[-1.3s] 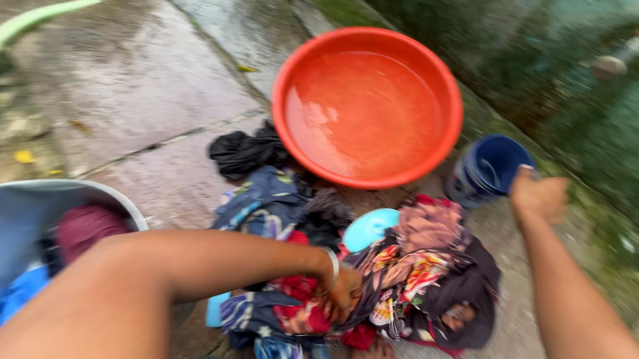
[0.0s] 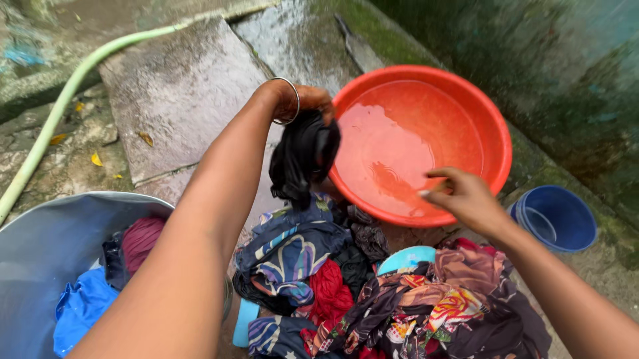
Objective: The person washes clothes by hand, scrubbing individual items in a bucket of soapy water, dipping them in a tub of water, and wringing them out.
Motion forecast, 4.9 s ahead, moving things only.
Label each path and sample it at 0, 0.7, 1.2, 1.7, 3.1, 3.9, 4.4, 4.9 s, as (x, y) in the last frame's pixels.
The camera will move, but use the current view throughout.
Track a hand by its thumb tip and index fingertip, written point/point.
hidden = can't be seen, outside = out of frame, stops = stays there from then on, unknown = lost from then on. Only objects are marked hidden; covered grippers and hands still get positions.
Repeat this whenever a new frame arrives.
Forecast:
black garment: (303, 155) (429, 165) (429, 136) (413, 161) (381, 169) (376, 159) stops
left hand: (327, 120)/(327, 124) (428, 109)/(426, 110) (386, 58)/(386, 63) (412, 94)/(412, 98) (329, 128)/(333, 116) (80, 262)/(88, 254) (88, 348)/(139, 320) (118, 308)/(112, 305)
right hand: (424, 196)/(426, 178) (446, 108)/(450, 129) (501, 108)/(515, 82) (434, 153)/(449, 137) (411, 137)/(422, 124) (151, 236)/(140, 183) (106, 260)/(92, 199) (189, 175)/(213, 160)

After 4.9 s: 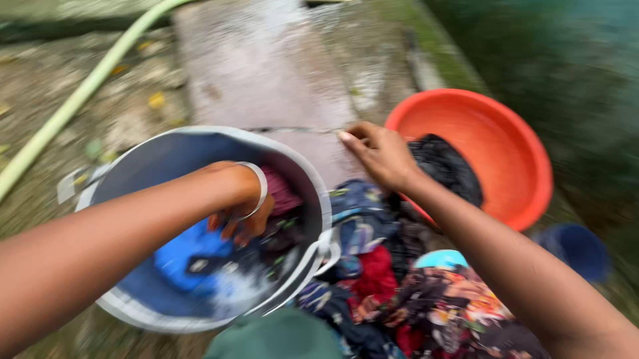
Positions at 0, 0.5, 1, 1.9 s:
blue plastic mug: (571, 252) (555, 248) (591, 229) (622, 261)
left hand: (240, 241)/(227, 239) (433, 152)/(434, 143) (408, 146)/(404, 141) (385, 206)/(380, 195)
right hand: (340, 141)/(348, 134) (532, 265)/(549, 262) (600, 227)/(617, 230) (551, 248)/(551, 239)

